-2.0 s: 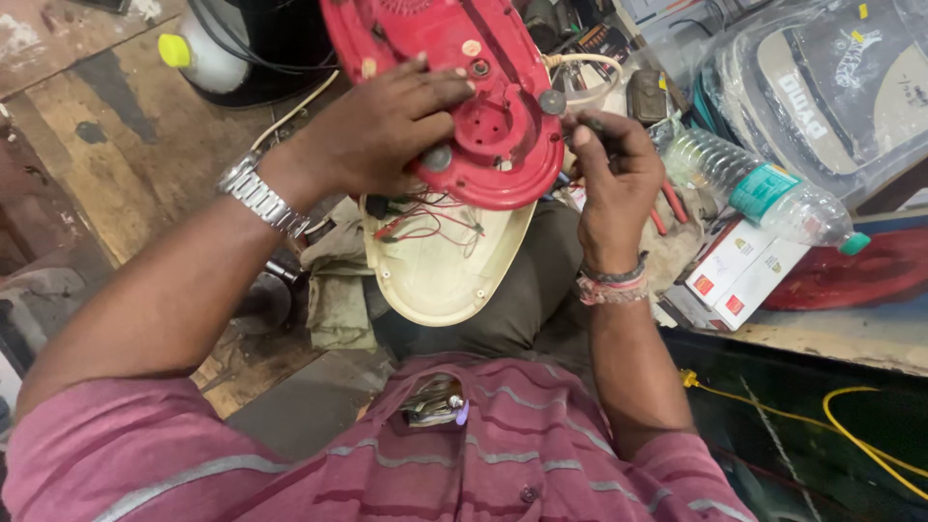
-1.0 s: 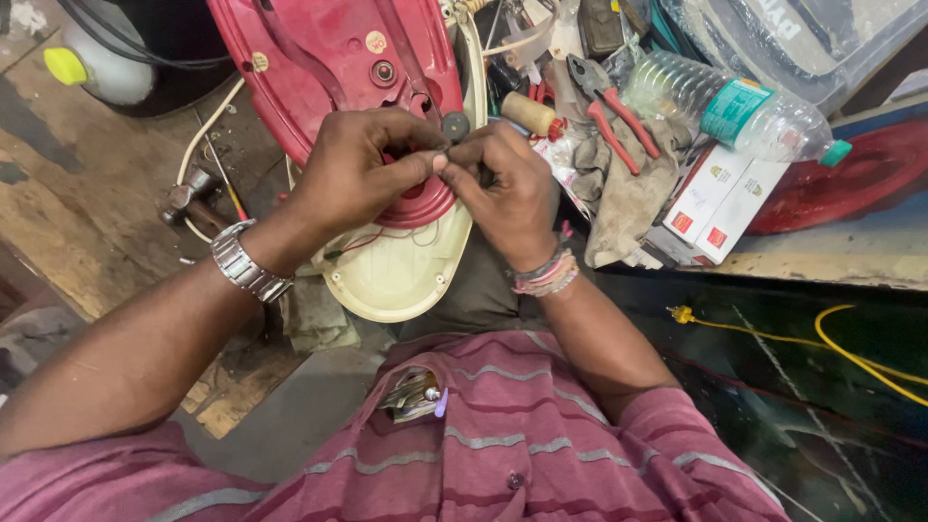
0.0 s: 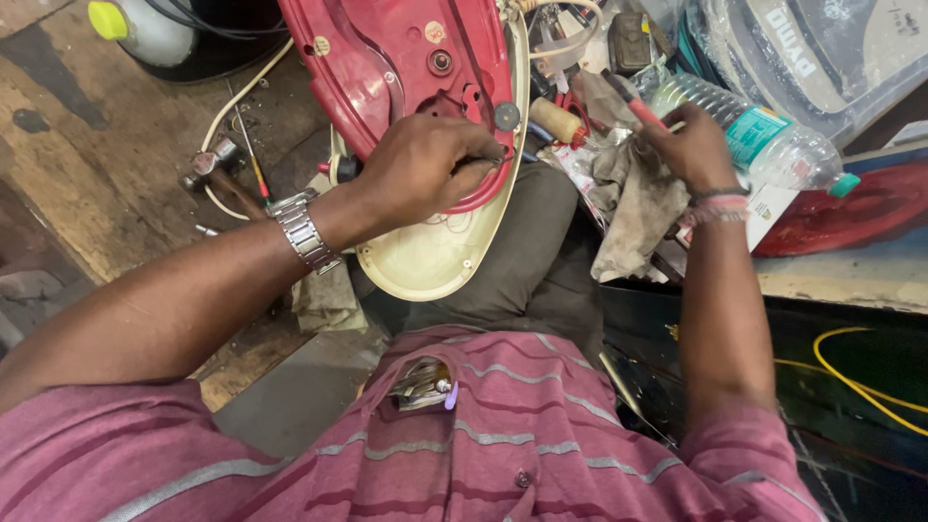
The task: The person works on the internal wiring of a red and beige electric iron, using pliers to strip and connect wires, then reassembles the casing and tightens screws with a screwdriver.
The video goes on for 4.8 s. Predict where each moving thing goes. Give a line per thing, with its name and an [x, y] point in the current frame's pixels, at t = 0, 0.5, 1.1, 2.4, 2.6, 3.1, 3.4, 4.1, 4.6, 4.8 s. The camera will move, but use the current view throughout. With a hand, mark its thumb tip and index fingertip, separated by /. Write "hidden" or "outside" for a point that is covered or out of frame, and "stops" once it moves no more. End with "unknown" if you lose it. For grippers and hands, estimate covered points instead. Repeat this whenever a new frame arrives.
red plastic cover plate: [409, 75] [410, 74] [409, 76] [403, 69] [409, 73] [419, 39] [415, 5] outside stops
red-handled pliers: [641, 110] [596, 182] [584, 185] [660, 150] stops
dirty beige rag: [638, 203] [664, 187] stops
bundle of thin wires: [410, 216] [410, 216] [410, 216] [410, 216] [410, 216] [410, 216] [437, 153] [428, 149] stops
left hand: [487, 167]/[490, 153] [489, 172]/[492, 155] [487, 177]/[488, 163] [492, 164]/[485, 146] [473, 168]/[478, 132] [408, 172]/[453, 88] [410, 61]/outside outside outside outside
right hand: [647, 129]/[668, 128] [657, 223]/[624, 187] [657, 217]/[615, 178] [516, 181]/[531, 141] [488, 169]/[501, 136] [559, 85]/[550, 72] [463, 55]/[457, 43] [418, 25]/[415, 19] stops

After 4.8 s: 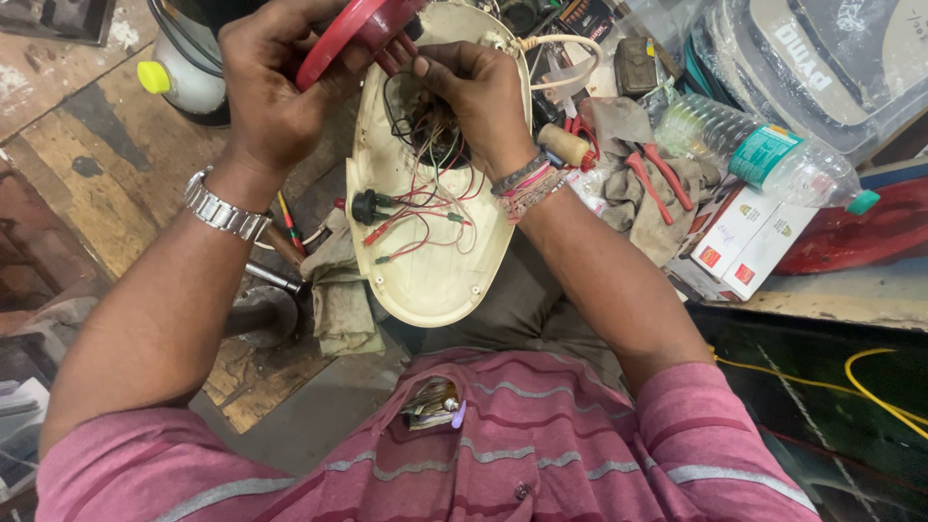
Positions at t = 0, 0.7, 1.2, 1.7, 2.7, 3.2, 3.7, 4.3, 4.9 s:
red plastic cover plate: [360, 35] [336, 31] [362, 39] [415, 95] [401, 109] [407, 104] [409, 105] stops
red-handled pliers: [651, 171] [651, 171] [651, 171] [651, 171] [631, 170] [659, 165] [716, 180] [545, 273] [513, 256]
dirty beige rag: [648, 203] [648, 203] [648, 203] [648, 203] [648, 203] [614, 223] [634, 197] [637, 218] [637, 218]
bundle of thin wires: [429, 180] [429, 182] [431, 179] [415, 252] stops
left hand: [361, 46]/[364, 11] [340, 31]/[329, 11] [358, 72]/[353, 26] [474, 203]/[487, 140] [478, 165]/[489, 148] [487, 163]/[482, 150] [483, 169]/[474, 156] [478, 174]/[482, 156] [471, 175]/[487, 153]
right hand: [420, 63]/[413, 58] [403, 54]/[396, 59] [457, 91]/[453, 82] [511, 149]/[512, 133] [625, 179]/[647, 158] [655, 179]/[682, 156] [688, 190]/[741, 147] [578, 318]/[533, 290] [559, 287]/[513, 289]

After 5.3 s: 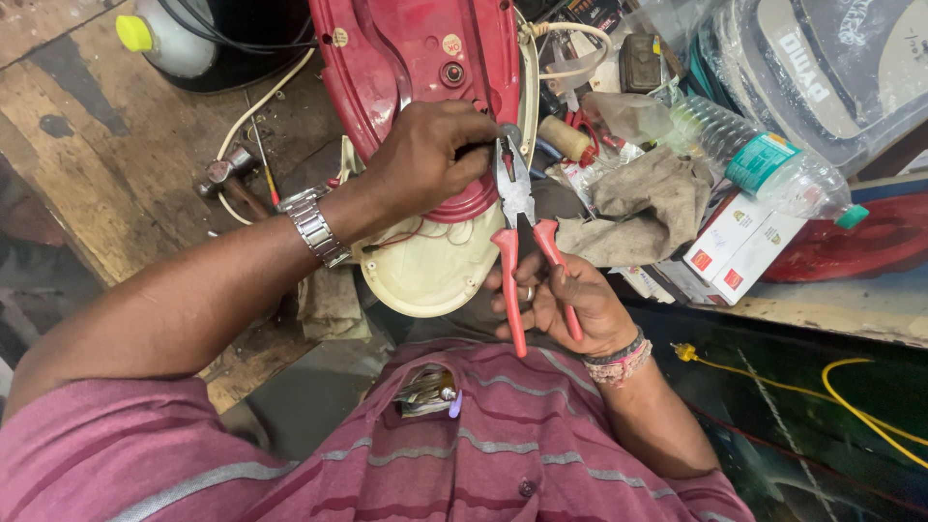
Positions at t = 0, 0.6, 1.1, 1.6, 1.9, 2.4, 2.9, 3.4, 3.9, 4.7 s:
red plastic cover plate: [423, 84] [421, 81] [424, 79] [426, 64] [429, 66] [420, 46] [409, 26] [377, 14] [372, 4] outside
red-handled pliers: [525, 236] [527, 237] [649, 177] [653, 184] stops
bundle of thin wires: [420, 233] [420, 233] [420, 233] [420, 233] [423, 218] [428, 195] [429, 160] [430, 171] stops
left hand: [485, 155]/[496, 135] [484, 152]/[494, 138] [489, 152]/[492, 135] [477, 197]/[480, 141] [456, 224]/[489, 136] [426, 147]/[435, 63] [411, 96]/[400, 21] [387, 52]/outside [381, 42]/outside [343, 21]/outside
right hand: [562, 269]/[519, 277] [569, 287]/[524, 272] [644, 189]/[661, 160] [509, 154]/[513, 119] [544, 139]/[548, 123] [532, 165]/[529, 144] [526, 64]/[545, 36] [431, 60]/[434, 58] [415, 60]/[428, 59] [410, 32]/[419, 40]

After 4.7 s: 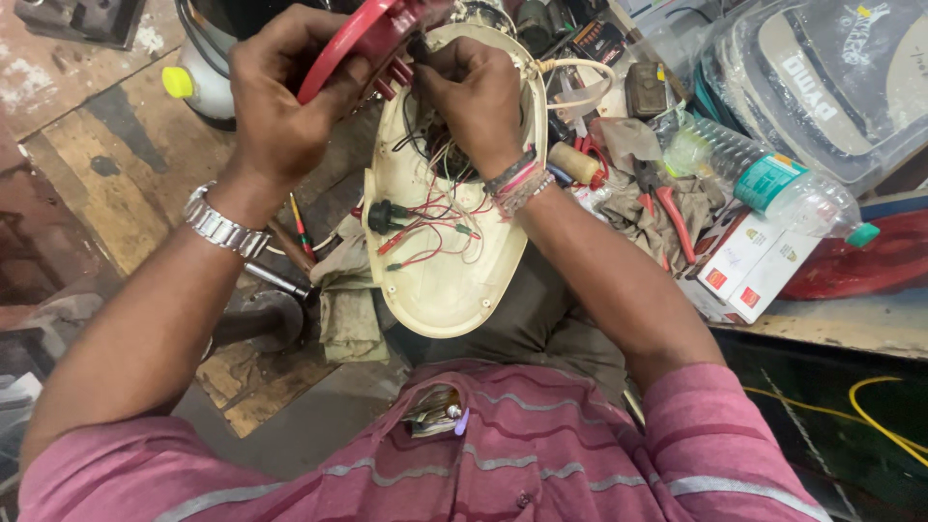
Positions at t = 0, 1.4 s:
red plastic cover plate: [370, 39] [365, 76]
bundle of thin wires: [439, 191] [442, 170]
left hand: [362, 61]/[358, 42] [370, 88]/[379, 56]
right hand: [425, 67]/[434, 74] [480, 169]/[487, 151]

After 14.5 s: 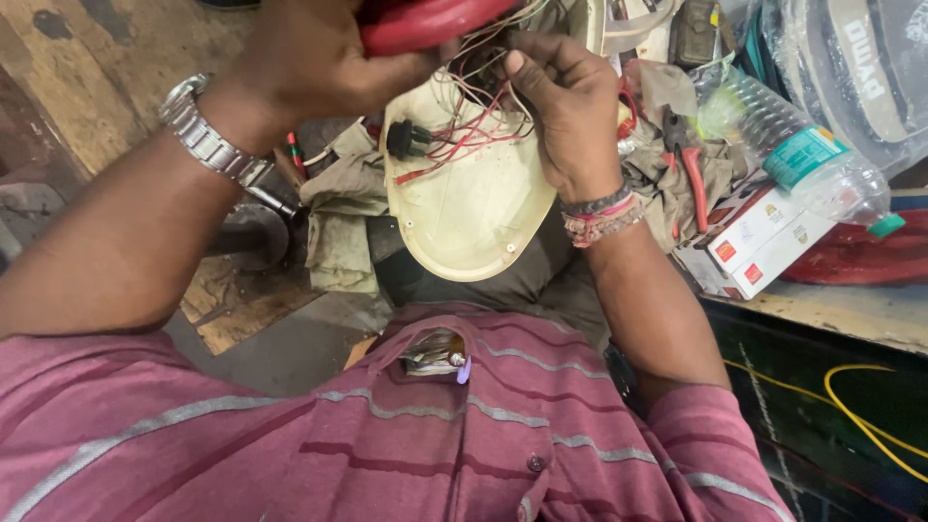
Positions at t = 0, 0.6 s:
left hand: [424, 62]/[413, 10] [425, 42]/outside
right hand: [514, 58]/[509, 44] [473, 275]/[448, 254]

